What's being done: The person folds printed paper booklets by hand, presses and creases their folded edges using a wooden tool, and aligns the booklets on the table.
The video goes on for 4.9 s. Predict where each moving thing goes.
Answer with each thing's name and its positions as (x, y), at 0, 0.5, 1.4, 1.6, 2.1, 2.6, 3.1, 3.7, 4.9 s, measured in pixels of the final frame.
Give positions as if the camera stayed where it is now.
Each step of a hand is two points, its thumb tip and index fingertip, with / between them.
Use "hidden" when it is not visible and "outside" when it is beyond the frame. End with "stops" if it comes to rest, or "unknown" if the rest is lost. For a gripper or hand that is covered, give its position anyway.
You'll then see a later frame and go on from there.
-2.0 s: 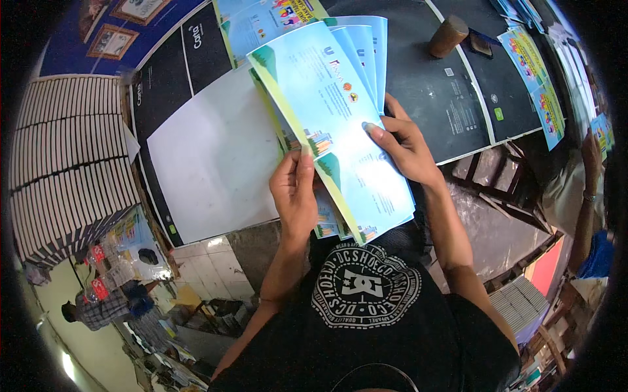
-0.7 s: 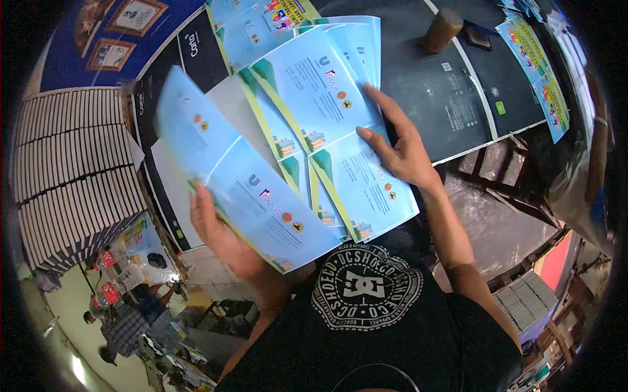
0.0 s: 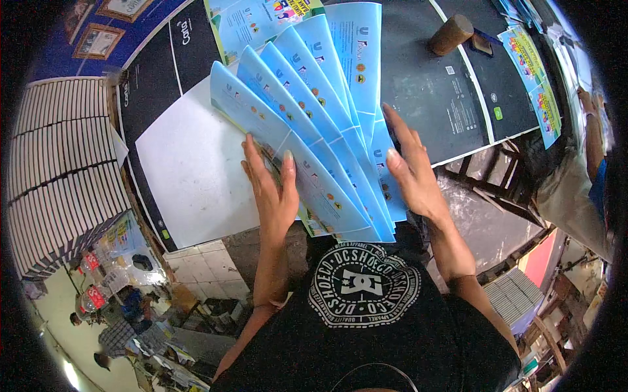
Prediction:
stack of folded blue booklets: (319, 132) (283, 130) (326, 79) (325, 75) (327, 60) (333, 97) (333, 109) (328, 108) (353, 133)
left hand: (293, 156)/(248, 137) (295, 162)/(247, 136) (365, 207)/(352, 158) (347, 344)/(259, 127) (311, 100)/(292, 30) (333, 140)/(309, 51) (324, 145)/(310, 80) (323, 151)/(304, 58) (282, 171)/(274, 112)
right hand: (375, 157)/(396, 108) (290, 169)/(321, 95) (386, 88)/(334, 7) (384, 84)/(343, 2) (356, 81)/(346, 38) (356, 117)/(348, 71) (359, 138)/(333, 68) (323, 160)/(321, 18) (423, 142)/(434, 124)

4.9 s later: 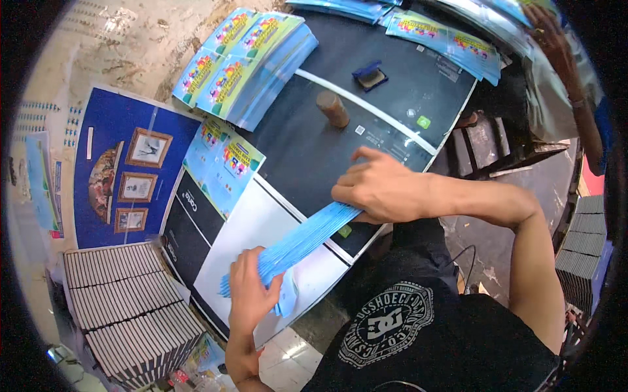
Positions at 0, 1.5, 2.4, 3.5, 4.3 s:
stack of folded blue booklets: (306, 238) (306, 217) (306, 223) (310, 233) (295, 244)
left hand: (283, 278)/(259, 247) (315, 252)/(277, 198) (285, 266)/(259, 221) (281, 263)/(270, 255) (265, 269)/(253, 262)
right hand: (354, 214)/(353, 198) (337, 233)/(302, 173) (347, 218)/(321, 182) (361, 215)/(348, 187) (366, 204)/(344, 196)

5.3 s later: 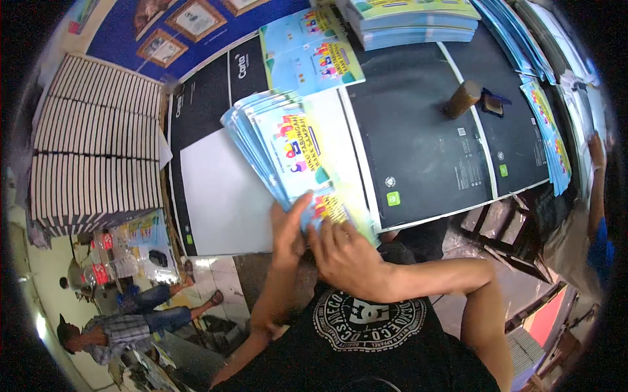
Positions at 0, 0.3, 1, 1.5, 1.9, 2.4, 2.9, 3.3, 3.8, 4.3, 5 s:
stack of folded blue booklets: (299, 162) (321, 123) (352, 193) (346, 191) (339, 187) (340, 182) (340, 179) (341, 179) (338, 180) (346, 172) (358, 189)
left hand: (307, 197)/(304, 182) (277, 210)/(267, 169) (311, 211)/(305, 180) (334, 212)/(326, 161) (338, 209)/(329, 153) (338, 199)/(335, 154) (369, 200)/(375, 133) (370, 202)/(377, 133) (286, 206)/(277, 159) (303, 204)/(264, 162) (294, 217)/(274, 185)
right hand: (325, 261)/(318, 222) (324, 257)/(288, 201) (405, 213)/(395, 153) (471, 194)/(432, 136) (437, 178)/(408, 125) (420, 256)/(414, 143) (387, 220)/(395, 129) (381, 219)/(394, 137) (398, 207)/(396, 146) (421, 207)/(448, 134) (428, 208)/(450, 151)

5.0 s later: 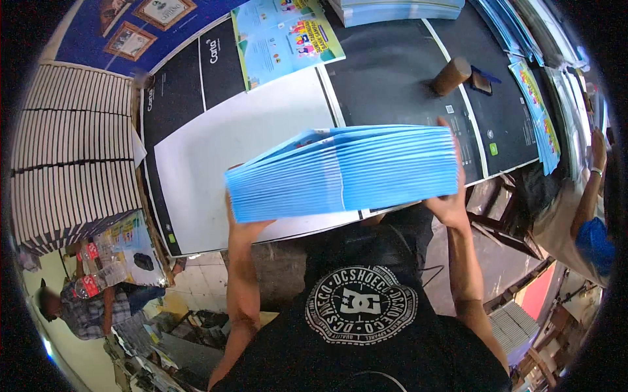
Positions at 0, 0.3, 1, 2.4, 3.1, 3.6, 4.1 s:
left hand: (277, 205)/(253, 173) (272, 203)/(259, 182) (323, 214)/(319, 125) (339, 197)/(339, 134) (339, 186)/(337, 164) (353, 183)/(349, 145) (353, 183)/(350, 169)
right hand: (417, 188)/(437, 128) (416, 192)/(428, 134) (405, 176)/(409, 149) (390, 200)/(396, 117) (390, 181)/(391, 158) (393, 179)/(387, 146) (392, 181)/(393, 170)

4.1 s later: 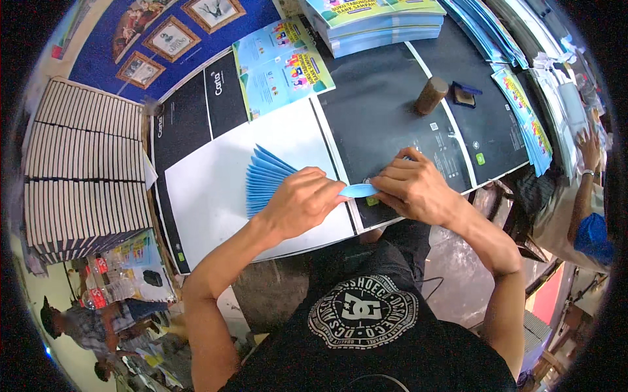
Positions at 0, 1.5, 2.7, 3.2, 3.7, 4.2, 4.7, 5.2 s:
left hand: (345, 201)/(341, 188) (348, 205)/(344, 192) (347, 194)/(340, 182) (347, 193)/(341, 182) (352, 194)/(347, 183) (319, 202)/(314, 192) (291, 218)/(288, 202) (279, 228)/(277, 210)
right hand: (380, 197)/(381, 186) (408, 204)/(413, 190) (408, 189)/(417, 172) (409, 192)/(406, 167) (419, 176)/(411, 168) (431, 180)/(426, 170) (452, 175)/(450, 165) (440, 160)/(444, 162)

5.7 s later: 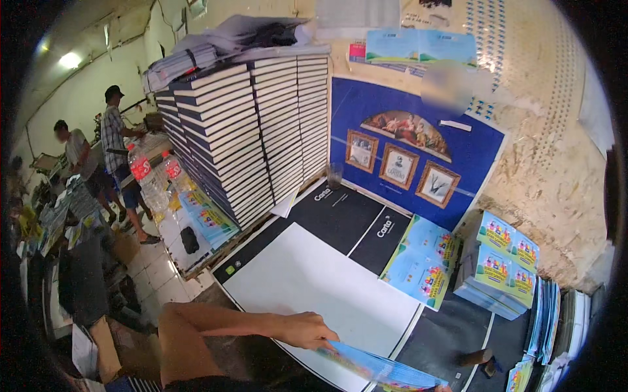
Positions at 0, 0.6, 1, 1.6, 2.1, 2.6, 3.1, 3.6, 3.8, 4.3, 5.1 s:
stack of folded blue booklets: (378, 368) (386, 366) (384, 365) (385, 365) (388, 364) (387, 368) (389, 368) (391, 369) (391, 367) (389, 368) (413, 352)
black smartphone: hidden hidden hidden (243, 84) (267, 93) (263, 88) (267, 73) hidden hidden hidden hidden
left hand: (329, 351)/(335, 347) (235, 55)/(210, 58) (220, 75)/(207, 72) (243, 69)/(248, 66) (253, 76)/(260, 77) (217, 69)/(267, 59) (218, 46)/(279, 38) (187, 38)/(203, 44) (182, 36)/(189, 50) (247, 57)/(208, 50) (375, 351)/(423, 316)
right hand: (428, 391)/(427, 389) (446, 372)/(430, 386) (441, 372)/(433, 384) (441, 371)/(434, 375) (439, 372)/(434, 373) (442, 372)/(432, 377) (445, 371)/(433, 380) (443, 373)/(438, 381) (443, 374)/(437, 381) (444, 374)/(435, 383) (448, 385)/(442, 391)

